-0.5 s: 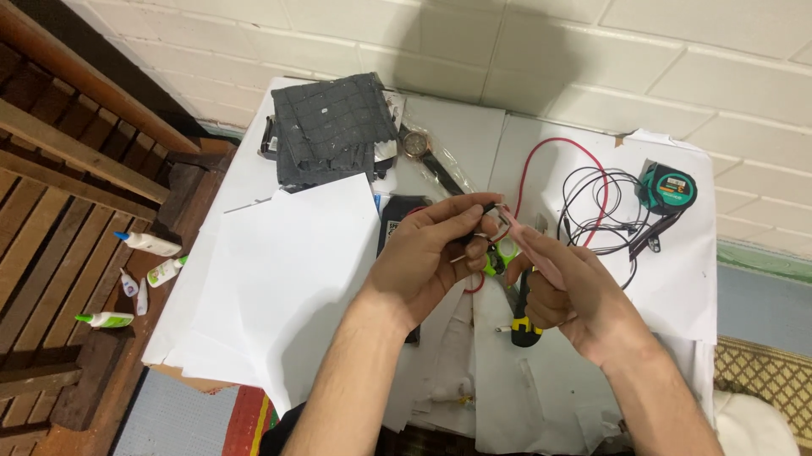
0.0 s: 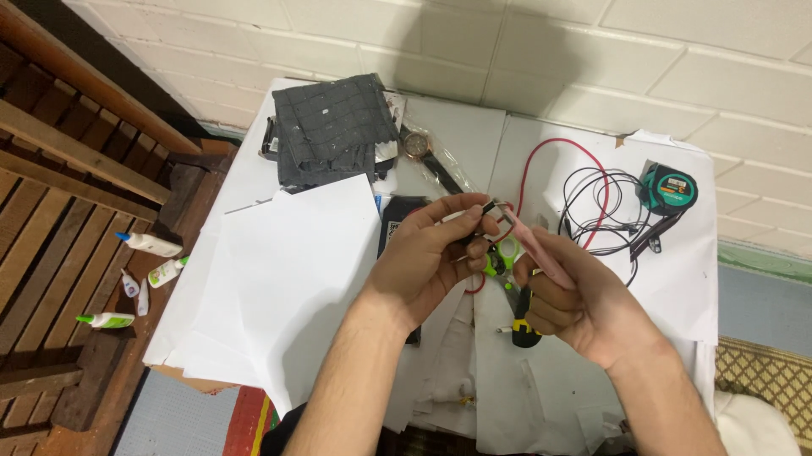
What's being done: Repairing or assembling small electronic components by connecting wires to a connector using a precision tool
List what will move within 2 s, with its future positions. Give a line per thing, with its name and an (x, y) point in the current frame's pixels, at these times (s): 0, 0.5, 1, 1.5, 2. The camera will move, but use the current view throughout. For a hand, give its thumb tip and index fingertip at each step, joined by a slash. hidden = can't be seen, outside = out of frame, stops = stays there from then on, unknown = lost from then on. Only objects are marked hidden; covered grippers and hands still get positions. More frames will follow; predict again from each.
right hand: (533, 230)/(515, 282) (523, 231)/(529, 281) (541, 231)/(556, 270) (549, 223)/(566, 262) (552, 223)/(568, 263)

